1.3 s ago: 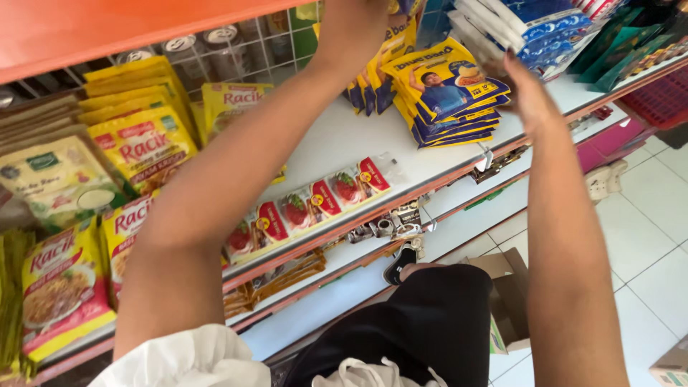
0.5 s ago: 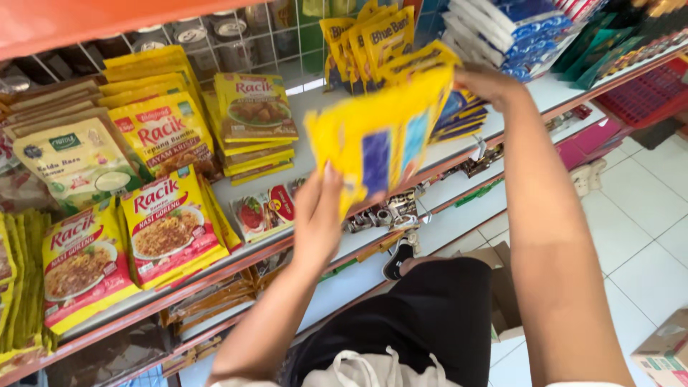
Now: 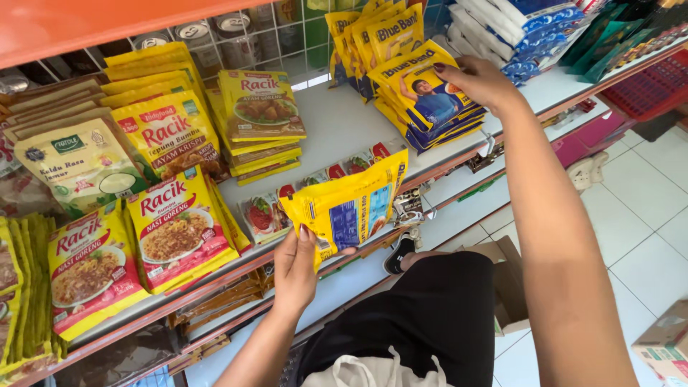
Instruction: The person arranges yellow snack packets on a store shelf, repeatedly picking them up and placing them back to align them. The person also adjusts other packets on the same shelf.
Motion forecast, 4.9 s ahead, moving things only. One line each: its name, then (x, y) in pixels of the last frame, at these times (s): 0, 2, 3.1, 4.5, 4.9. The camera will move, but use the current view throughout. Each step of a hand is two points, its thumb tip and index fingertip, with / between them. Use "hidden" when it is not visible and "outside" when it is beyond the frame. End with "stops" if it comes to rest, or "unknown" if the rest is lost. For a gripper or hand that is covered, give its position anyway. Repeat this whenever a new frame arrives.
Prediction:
small bunch of yellow Blue Band packets: (349, 210) (461, 207) (516, 74) (521, 81) (521, 81)
bundle of yellow Blue Band packets: (376, 41) (394, 33) (398, 32) (350, 67) (334, 75)
left hand: (308, 228)/(327, 226) (389, 32)/(356, 6) (400, 70)/(363, 18) (352, 50)/(330, 37) (338, 57)/(314, 48)
right hand: (440, 70)/(446, 75) (475, 211)/(473, 190) (511, 87)/(560, 72) (413, 126)/(429, 85) (417, 111)/(431, 70)

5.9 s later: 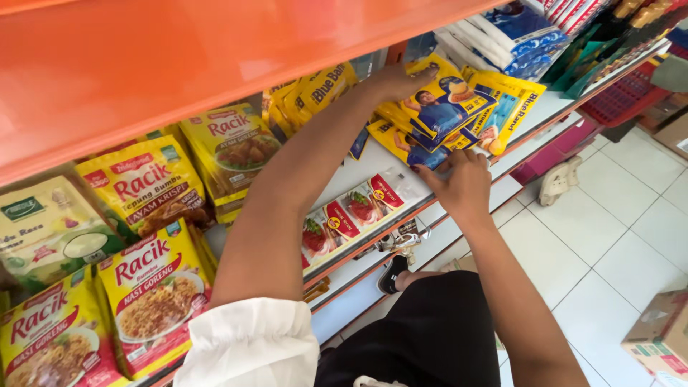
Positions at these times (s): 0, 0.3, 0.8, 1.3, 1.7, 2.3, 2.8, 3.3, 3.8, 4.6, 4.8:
tall stack of yellow Blue Band packets: (441, 108) (443, 92) (431, 97) (425, 102) (409, 95) (412, 92) (412, 88) (415, 94) (409, 90) (390, 84) (390, 84)
bundle of yellow Blue Band packets: (306, 99) (306, 99) (306, 99) (306, 99) (306, 99) (306, 99) (306, 99) (306, 99) (306, 99) (306, 99) (295, 121)
left hand: (437, 70)/(410, 45) (433, 47)/(399, 17) (343, 92)/(303, 73) (335, 93)/(296, 75) (350, 47)/(306, 29) (400, 47)/(370, 13) (400, 27)/outside (422, 101)/(428, 52) (428, 86)/(418, 54) (324, 69)/(295, 50) (310, 93)/(284, 72)
right hand: (419, 171)/(446, 173) (416, 147)/(441, 146) (408, 134)/(434, 123) (411, 132)/(435, 80) (402, 130)/(427, 84) (398, 144)/(432, 82) (393, 133)/(427, 79) (390, 134)/(427, 92) (395, 132)/(428, 102) (409, 126)/(436, 109) (407, 115)/(424, 114)

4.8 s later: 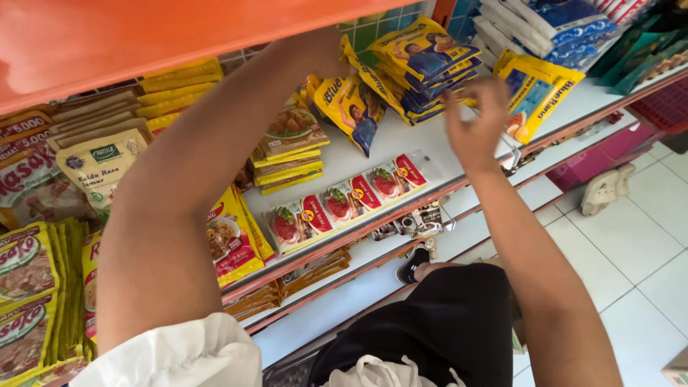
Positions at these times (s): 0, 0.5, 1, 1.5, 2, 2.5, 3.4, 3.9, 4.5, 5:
bundle of yellow Blue Band packets: (331, 95) (334, 88) (344, 71) (340, 59) (343, 56) (344, 55) (357, 79) (366, 107) (363, 104) (361, 97)
yellow Blue Band packet: (372, 82) (366, 66) (494, 112) (480, 134) (441, 146) stops
yellow Blue Band packet: (350, 110) (350, 110) (350, 110) (350, 110) (350, 110) (363, 97) (496, 93) (521, 112) (536, 164) (550, 161)
left hand: (349, 73)/(326, 52) (346, 99)/(324, 57) (345, 86)/(329, 56) (330, 55)/(324, 45) (329, 43)/(328, 36) (334, 39)/(332, 26) (352, 43)/(337, 51) (356, 82)/(345, 69) (381, 139)/(409, 103) (370, 158)/(393, 94)
right hand: (441, 97)/(458, 97) (391, 93)/(392, 76) (514, 123)/(503, 119) (497, 134)/(499, 131) (469, 133)/(497, 113) (367, 132)/(387, 101) (502, 119)/(491, 113) (528, 138)/(515, 128) (540, 192)/(528, 174) (552, 190)/(540, 169)

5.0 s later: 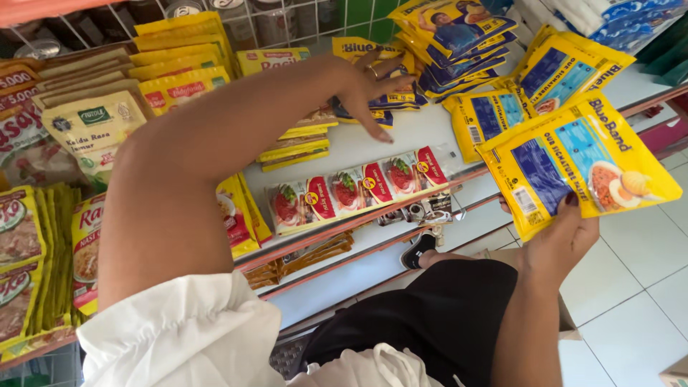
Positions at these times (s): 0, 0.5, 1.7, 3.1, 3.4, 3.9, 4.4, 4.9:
bundle of yellow Blue Band packets: (374, 77) (377, 87) (370, 80) (364, 80) (382, 75) (384, 83) (380, 109) (380, 109)
yellow Blue Band packet: (575, 163) (490, 110) (495, 107) (495, 107) (476, 109) (478, 116) (521, 105) (433, 28)
left hand: (378, 144)/(409, 76) (360, 63)/(341, 61) (333, 82)/(325, 59) (380, 86)/(377, 46) (387, 95)/(371, 47) (387, 94)/(367, 39) (466, 125)/(450, 101) (423, 0)/outside
right hand: (571, 194)/(560, 170) (473, 142)/(490, 105) (393, 102)/(372, 63) (388, 115)/(374, 76) (477, 119)/(482, 87) (482, 168)/(489, 117) (535, 143)/(546, 114) (471, 160)/(510, 118)

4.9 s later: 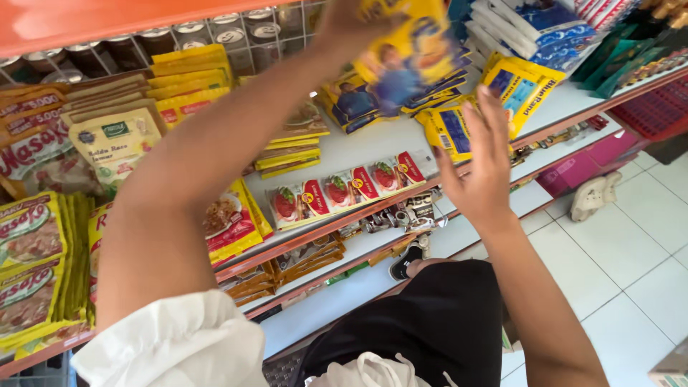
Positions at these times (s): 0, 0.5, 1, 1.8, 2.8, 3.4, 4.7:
yellow Blue Band packet: (454, 129) (454, 129) (454, 129) (466, 113) (459, 122) (480, 134) (358, 65)
yellow Blue Band packet: (406, 48) (362, 78) (358, 79) (362, 76) hidden (359, 87) hidden
left hand: (397, 27)/(385, 13) (362, 54)/(341, 58) (394, 95)/(372, 63) (361, 135)/(367, 63) (411, 83)/(394, 50) (485, 132)/(486, 113) (333, 42)/(323, 35)
right hand: (445, 147)/(470, 106) (475, 161)/(491, 131) (449, 164)/(457, 138) (442, 146)/(437, 130) (457, 140)/(455, 129) (534, 105)/(525, 112) (457, 135)/(474, 108)

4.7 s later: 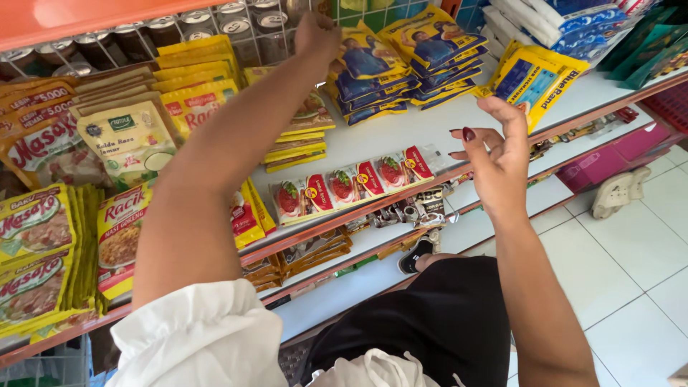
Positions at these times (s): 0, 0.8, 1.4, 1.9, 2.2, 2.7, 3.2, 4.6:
small bunch of yellow Blue Band packets: (533, 84) (533, 84) (533, 84) (533, 84) (539, 82) (550, 95) (520, 111) (562, 172)
yellow Blue Band packet: (365, 56) (373, 60) (371, 64) (373, 59) (373, 59) (368, 70) stops
left hand: (341, 32)/(330, 24) (416, 50)/(373, 29) (412, 68)/(379, 33) (401, 74)/(381, 49) (402, 74)/(382, 46) (387, 32)/(376, 25) (481, 81)/(492, 109) (516, 203)/(527, 180)
right hand: (466, 132)/(485, 104) (456, 145)/(467, 122) (549, 113)/(577, 107) (550, 104)/(596, 94) (553, 94)/(602, 85) (557, 111)/(563, 104) (520, 137)/(546, 113) (567, 202)/(557, 201)

